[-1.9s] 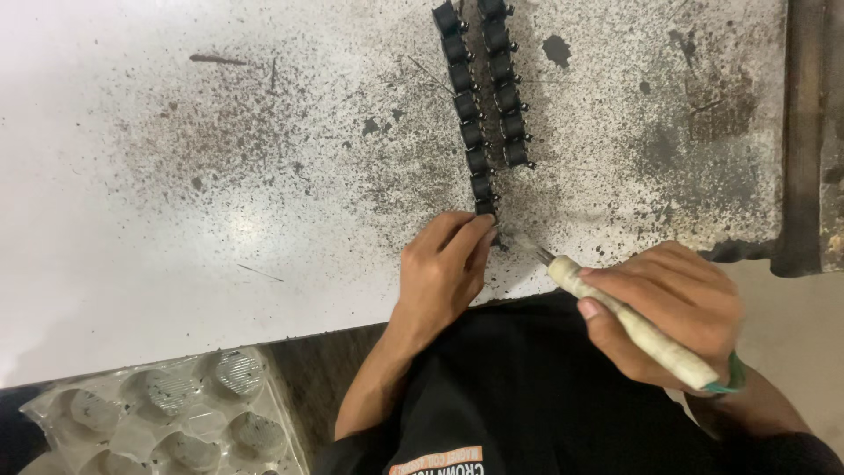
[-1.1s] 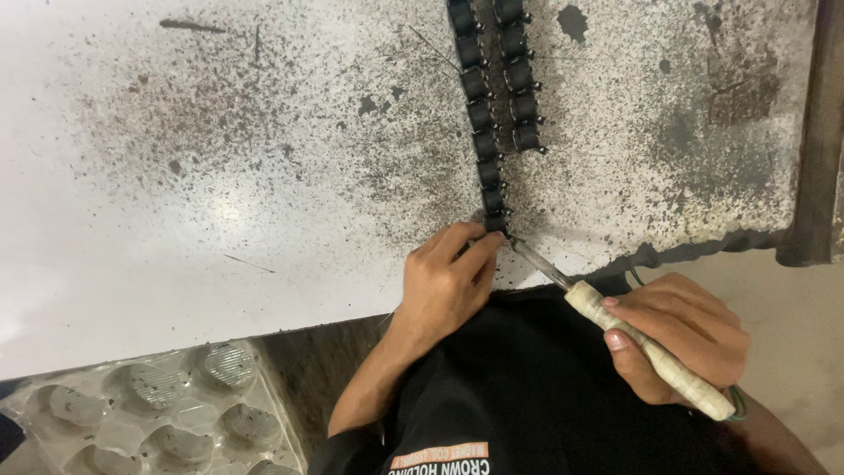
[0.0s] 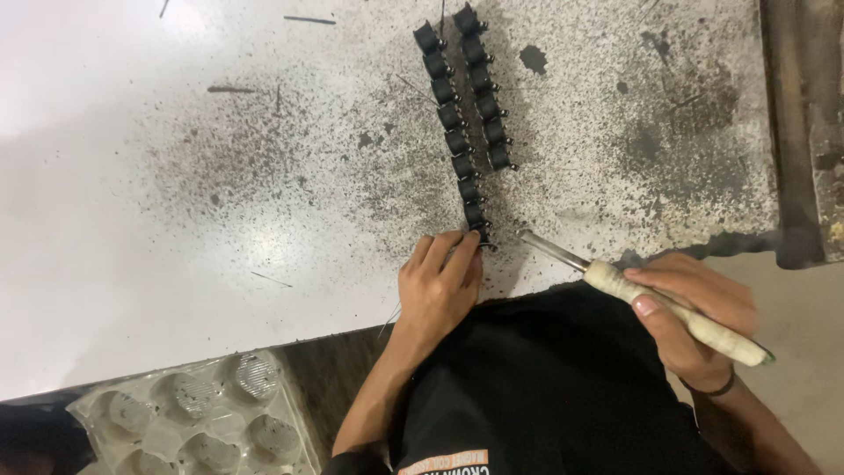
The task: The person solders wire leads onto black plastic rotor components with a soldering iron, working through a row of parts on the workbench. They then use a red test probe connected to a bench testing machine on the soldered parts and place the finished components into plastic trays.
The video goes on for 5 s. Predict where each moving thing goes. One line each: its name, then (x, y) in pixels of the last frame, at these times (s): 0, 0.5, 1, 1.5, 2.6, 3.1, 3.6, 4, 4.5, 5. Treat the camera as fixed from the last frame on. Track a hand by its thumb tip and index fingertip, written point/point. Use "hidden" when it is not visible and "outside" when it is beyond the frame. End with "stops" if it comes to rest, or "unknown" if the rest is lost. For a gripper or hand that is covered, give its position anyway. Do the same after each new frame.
cream-handled soldering iron: (646, 300) (716, 305) outside outside hidden hidden hidden hidden hidden hidden
long thin solder wire: (392, 318) (396, 349) hidden hidden (270, 244) (256, 224) (254, 212) (238, 211) (238, 225) (238, 225)
left hand: (472, 254)/(474, 233) (468, 292)/(476, 271) outside unknown
right hand: (643, 295)/(638, 271) (742, 314)/(718, 288) outside outside (245, 171)/(236, 171) (223, 163)/(232, 156) (221, 155)/(227, 148) (188, 148)/(190, 137) (202, 241)/(148, 189) (223, 236)/(170, 184)

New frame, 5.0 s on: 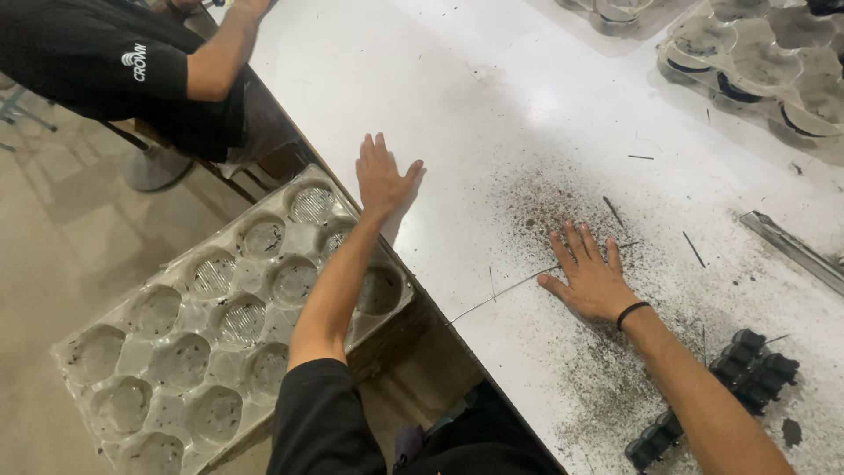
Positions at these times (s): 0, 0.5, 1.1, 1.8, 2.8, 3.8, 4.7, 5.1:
left hand: (425, 155)/(374, 123) (476, 180)/(421, 135) (560, 186)/(555, 131) (550, 194)/(537, 152) (725, 459)/(732, 459) outside outside outside
right hand: (541, 280)/(555, 233) (520, 224)/(565, 156) (530, 208)/(538, 162) (764, 256)/(775, 266) outside outside outside outside

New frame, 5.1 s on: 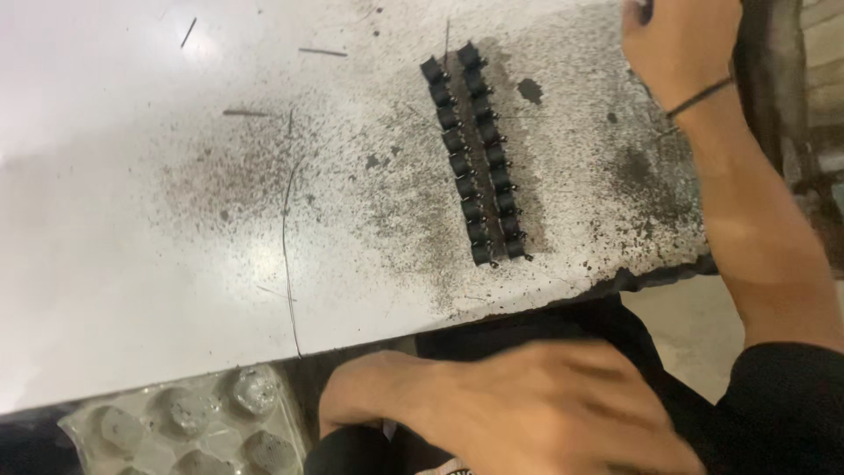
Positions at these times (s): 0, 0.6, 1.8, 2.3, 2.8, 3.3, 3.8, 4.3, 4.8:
soldering iron with teal collar: outside outside outside outside outside outside (669, 267) (594, 212) (681, 210)
long thin solder wire: (285, 237) (285, 237) (285, 237) (285, 237) (287, 316) (334, 317) (390, 318) (457, 319) hidden
black plastic coil component: (644, 12) (560, 128) (560, 233) (558, 199) (540, 170) stops
left hand: (606, 440)/(639, 433) (606, 439)/(627, 429) (500, 264)/(508, 244) (502, 257)/(503, 245) (293, 175)/(288, 163) (461, 210)/(461, 201) (535, 208)/(550, 183) (606, 261)/(619, 249) (536, 169)/(536, 157)
right hand: (629, 23)/(644, 20) (566, 133)/(581, 122) (561, 247)/(564, 232) (567, 213)/(571, 197) (679, 192)/(694, 182) outside (674, 282)/(701, 270) (593, 320)/(598, 307) (695, 208)/(675, 190)

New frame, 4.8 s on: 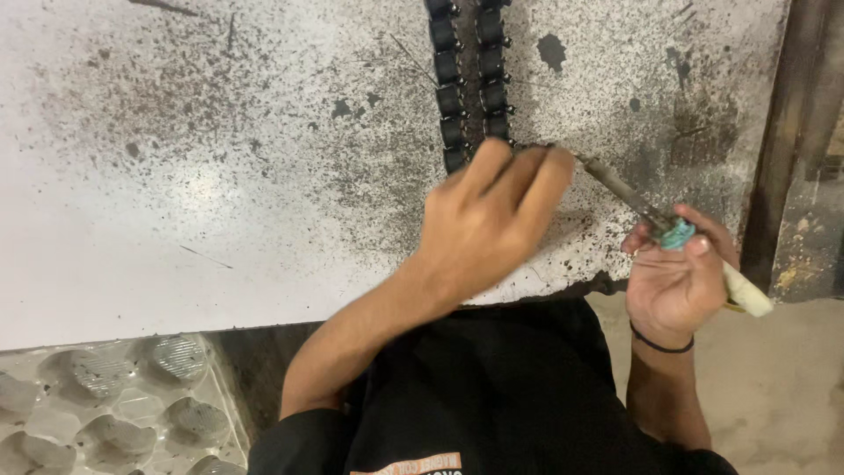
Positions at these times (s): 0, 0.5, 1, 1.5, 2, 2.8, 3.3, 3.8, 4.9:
soldering iron with teal collar: (678, 236) (645, 249) (639, 252) (638, 254) (647, 251) (644, 256) (624, 260) (607, 269) (613, 258)
left hand: (552, 182)/(556, 170) (542, 172)/(557, 155) (539, 176)/(548, 162) (537, 177)/(545, 166) (540, 180)/(546, 171) (528, 174)/(541, 166) (483, 182)/(495, 161) (485, 205)/(494, 187) (484, 203)/(497, 185)
right hand: (701, 245)/(683, 219) (651, 261)/(660, 235) (644, 261)/(655, 237) (645, 263)/(656, 242) (652, 263)/(661, 241) (651, 268)/(660, 244) (631, 275)/(644, 248) (609, 281)/(625, 253) (619, 268)/(618, 243)

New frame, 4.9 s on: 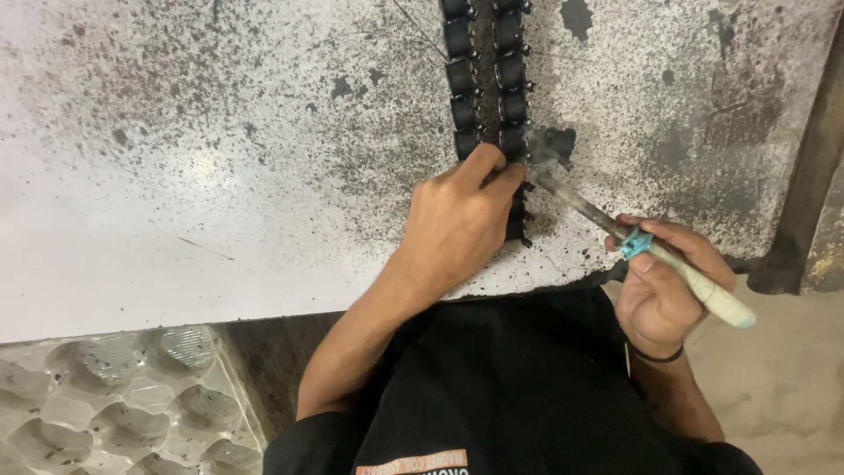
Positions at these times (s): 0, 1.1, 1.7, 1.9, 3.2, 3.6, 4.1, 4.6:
soldering iron with teal collar: (638, 245) (636, 253) (709, 256) (648, 276) (638, 276) (653, 277) (635, 281) (724, 280)
left hand: (503, 189)/(517, 170) (503, 183)/(516, 172) (508, 190)/(508, 181) (495, 226)/(508, 203) (498, 220)/(515, 201) (499, 225)/(514, 210) (501, 222)/(514, 206) (471, 278)/(495, 250)
right hand: (647, 258)/(647, 231) (647, 265)/(659, 235) (703, 271)/(710, 241) (665, 288)/(670, 257) (647, 289)/(648, 261) (656, 294)/(659, 262) (649, 294)/(654, 265) (725, 292)/(738, 262)

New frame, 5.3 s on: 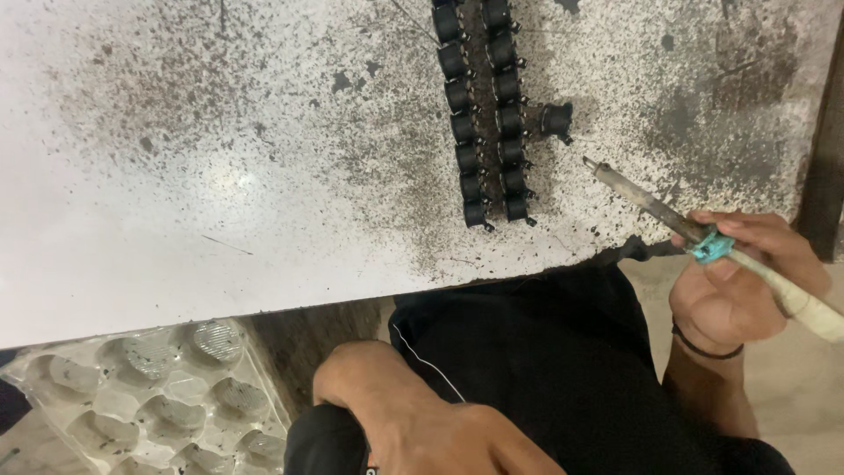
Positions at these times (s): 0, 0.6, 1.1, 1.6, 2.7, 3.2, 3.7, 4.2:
soldering iron with teal collar: (713, 248) (649, 274) (640, 278) (645, 262) (656, 270) (642, 277) (653, 278) (688, 249)
long thin solder wire: (425, 363) (410, 276) (413, 276) hidden (412, 286) (413, 286) (411, 286) hidden
left hand: (492, 451)/(521, 462) (502, 232)/(528, 200) (508, 228)/(518, 202) (504, 228)/(518, 199) (504, 238)/(517, 206) (503, 237)/(516, 206) (507, 230)/(516, 207) (474, 199)/(496, 160)
right hand: (720, 247)/(728, 228) (655, 289)/(667, 257) (646, 291)/(657, 259) (654, 281)/(654, 251) (659, 288)/(666, 259) (652, 288)/(660, 266) (665, 284)/(672, 264) (707, 262)/(715, 228)

